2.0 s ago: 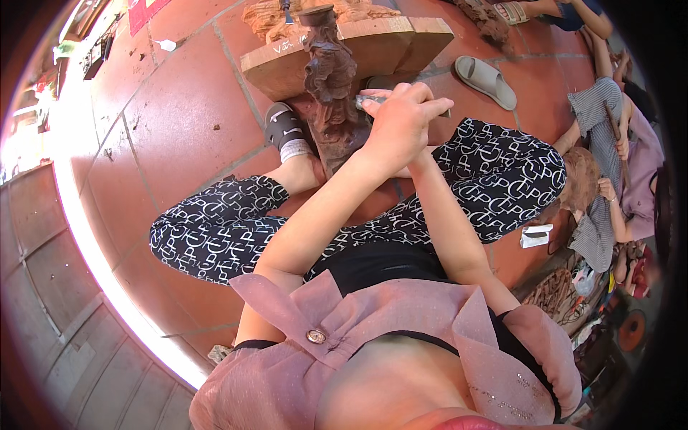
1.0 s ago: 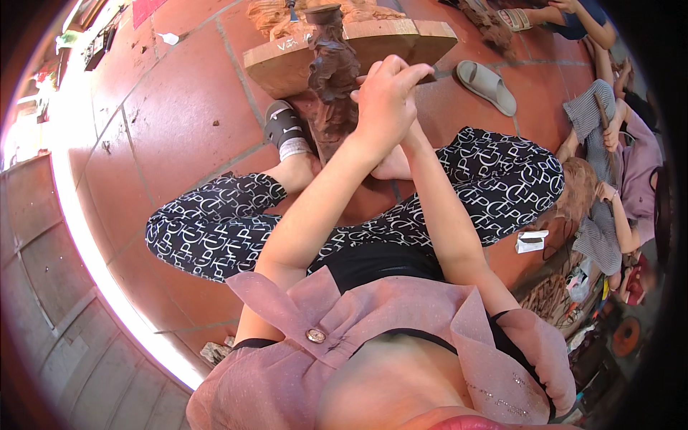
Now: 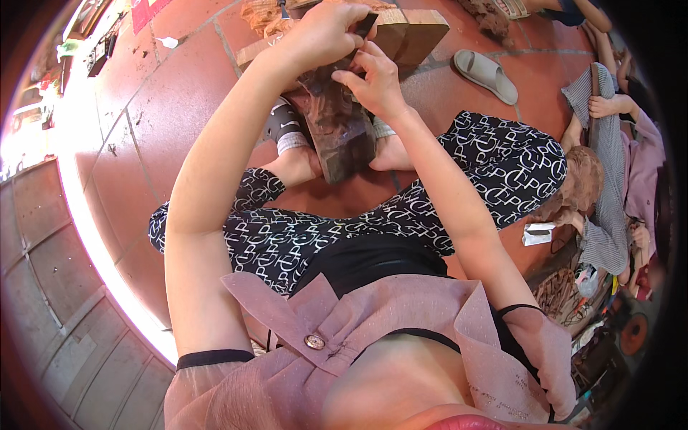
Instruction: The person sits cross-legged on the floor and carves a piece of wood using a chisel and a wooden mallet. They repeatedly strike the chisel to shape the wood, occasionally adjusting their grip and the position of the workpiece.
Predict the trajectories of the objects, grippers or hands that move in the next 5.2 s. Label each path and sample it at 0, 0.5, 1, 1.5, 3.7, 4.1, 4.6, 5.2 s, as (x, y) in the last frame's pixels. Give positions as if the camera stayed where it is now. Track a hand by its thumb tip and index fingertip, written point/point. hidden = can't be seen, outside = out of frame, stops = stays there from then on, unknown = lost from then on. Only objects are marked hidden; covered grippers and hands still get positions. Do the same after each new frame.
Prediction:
flat metal chisel blade: (358, 41) (347, 45) (373, 35) (362, 46) (376, 118) stops
left hand: (358, 42)/(360, 31) (348, 46)/(352, 36) (377, 37)/(386, 23) (366, 44)/(370, 32) (396, 138)/(410, 127) (391, 128)/(407, 118) stops
right hand: (337, 75)/(342, 63) (332, 79)/(347, 73) (349, 67)/(357, 63) (342, 79)/(354, 80) (339, 109)/(340, 96) stops

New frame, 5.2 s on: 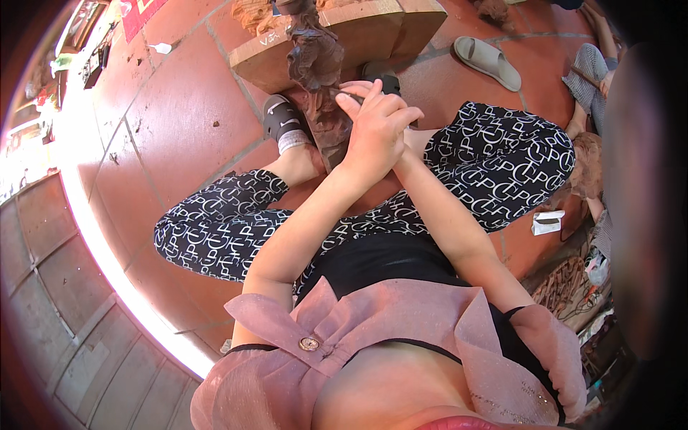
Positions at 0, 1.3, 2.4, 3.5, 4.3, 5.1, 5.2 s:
left hand: (394, 122)/(411, 112) (389, 109)/(408, 97) (404, 134)/(421, 123) (392, 121)/(409, 110) (401, 119)/(421, 109) (397, 104)/(412, 95) (399, 103)/(416, 93)
right hand: (336, 107)/(335, 92) (338, 105)/(334, 91) (356, 109)/(351, 99) (337, 108)/(334, 95) (343, 109)/(339, 95) (347, 102)/(344, 85) (344, 98)/(341, 81)

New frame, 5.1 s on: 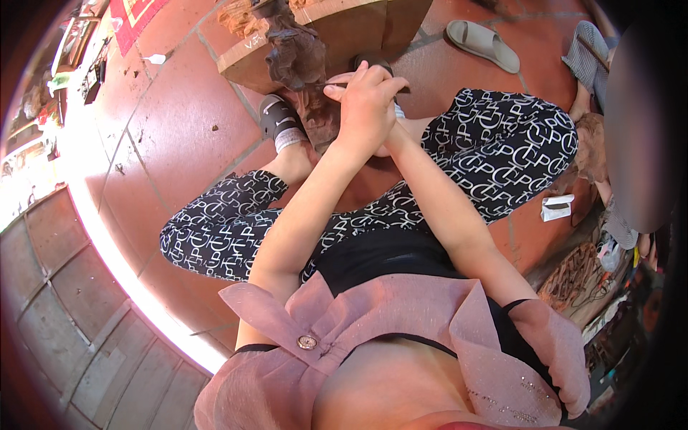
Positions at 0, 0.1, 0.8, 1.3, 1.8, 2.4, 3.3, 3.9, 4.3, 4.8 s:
flat metal chisel blade: (365, 87) (364, 86) (343, 135) (341, 129) (335, 126) (333, 117) (336, 130) (338, 124) (339, 123) (328, 113)
left hand: (388, 95)/(402, 84) (389, 93)/(406, 82) (360, 152)/(351, 131) (357, 151)/(349, 135) (359, 151)/(346, 140) (365, 142)/(350, 128) (337, 143)/(338, 144) (331, 117)/(342, 132) (331, 115)/(341, 131) (327, 112)/(337, 127)
right hand: (339, 97)/(334, 80) (335, 93)/(330, 76) (325, 120)/(329, 106) (334, 116)/(325, 104) (332, 135)/(333, 105) (332, 125)/(331, 102) (341, 135)/(332, 111) (338, 129)/(332, 110) (338, 126)/(331, 107) (336, 122)/(329, 99)

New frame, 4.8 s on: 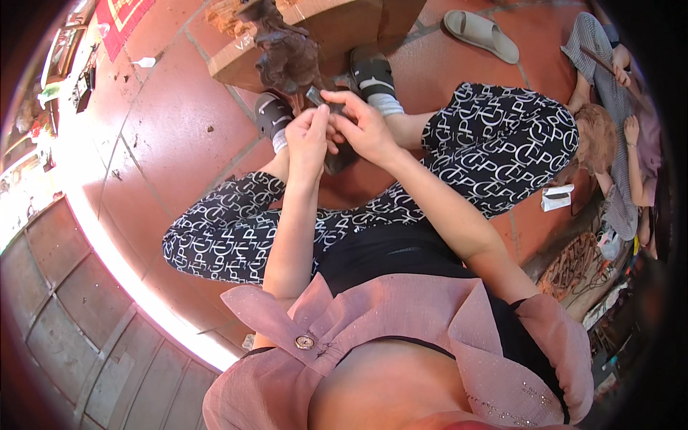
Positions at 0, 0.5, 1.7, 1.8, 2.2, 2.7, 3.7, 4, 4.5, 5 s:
flat metal chisel blade: (327, 111) (337, 119) (329, 127) (326, 124) (323, 130) (317, 117) (316, 125) (321, 134) (319, 122) (318, 129)
left hand: (325, 109)/(337, 124) (329, 110)/(340, 125) (325, 131)/(337, 131) (321, 129)/(331, 127) (317, 133)/(327, 132) (311, 124)/(323, 124) (309, 130)/(321, 134) (316, 139)/(326, 142) (314, 129)/(326, 135) (311, 135)/(322, 140)
right hand: (335, 119)/(327, 96) (339, 122)/(331, 101) (325, 106)/(327, 113) (323, 104)/(326, 115) (320, 110)/(324, 123) (318, 103)/(322, 117) (315, 107)/(321, 121) (318, 115)/(324, 130) (314, 106)/(324, 120) (314, 110)/(321, 123)

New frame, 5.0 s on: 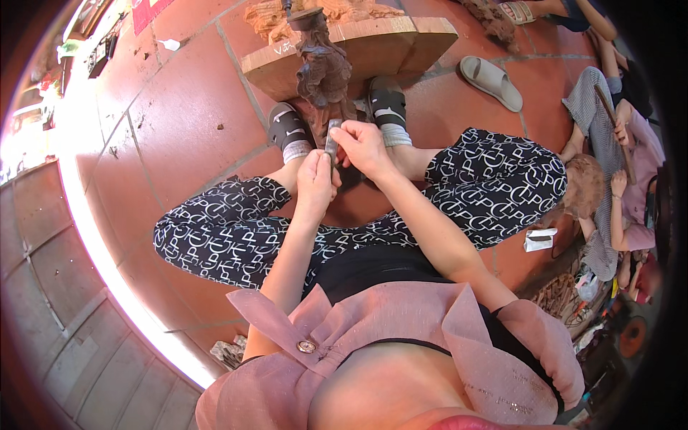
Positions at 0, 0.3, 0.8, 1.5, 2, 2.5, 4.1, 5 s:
flat metal chisel blade: (331, 146) (328, 149) (391, 112) (378, 127) (372, 145) (392, 156) (411, 131) (387, 137)
dark carved wooden statue: (326, 94) (326, 94) (326, 94) (322, 100) (324, 99) (324, 99) (333, 107) (328, 108)
left hand: (324, 151)/(333, 158) (323, 154)/(333, 163) (312, 123)/(293, 112) (310, 131)/(301, 119) (362, 188)/(360, 152) (403, 171)/(414, 162) (343, 173)/(312, 145) (342, 174)/(311, 146)
right hand: (331, 127)/(334, 142) (329, 131)/(333, 147) (405, 87)/(394, 87) (374, 98)/(366, 101) (366, 121)/(368, 109) (378, 150)/(366, 135) (375, 130)/(376, 130) (361, 140)/(368, 140)

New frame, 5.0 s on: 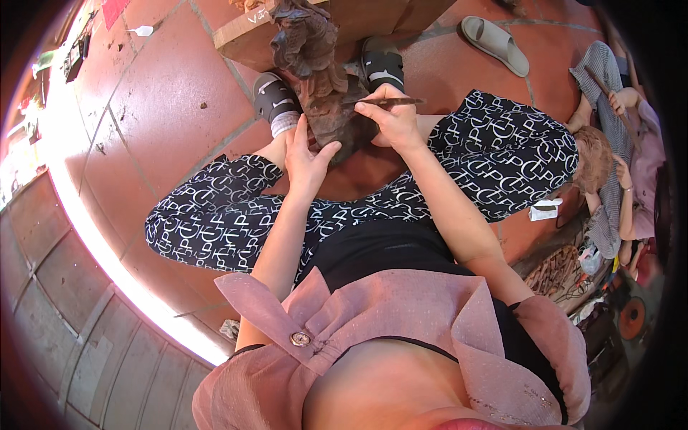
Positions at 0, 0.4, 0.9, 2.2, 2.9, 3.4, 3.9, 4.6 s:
flat metal chisel blade: (385, 102) (389, 98) (401, 98) (441, 87) (428, 88) (422, 85) (419, 83) (420, 78)
left hand: (337, 143)/(303, 115) (338, 142)/(304, 113) (338, 142)/(304, 113) (331, 147)/(340, 119) (333, 148)/(322, 116) (338, 156)/(338, 119) (374, 167)/(380, 137) (298, 107)/(293, 106)
right hand: (356, 106)/(364, 105) (355, 101)/(364, 102) (366, 95)/(375, 97) (422, 81)/(423, 80) (409, 84)/(410, 82) (403, 85)/(406, 82) (406, 83)/(405, 82) (413, 72)/(412, 73)

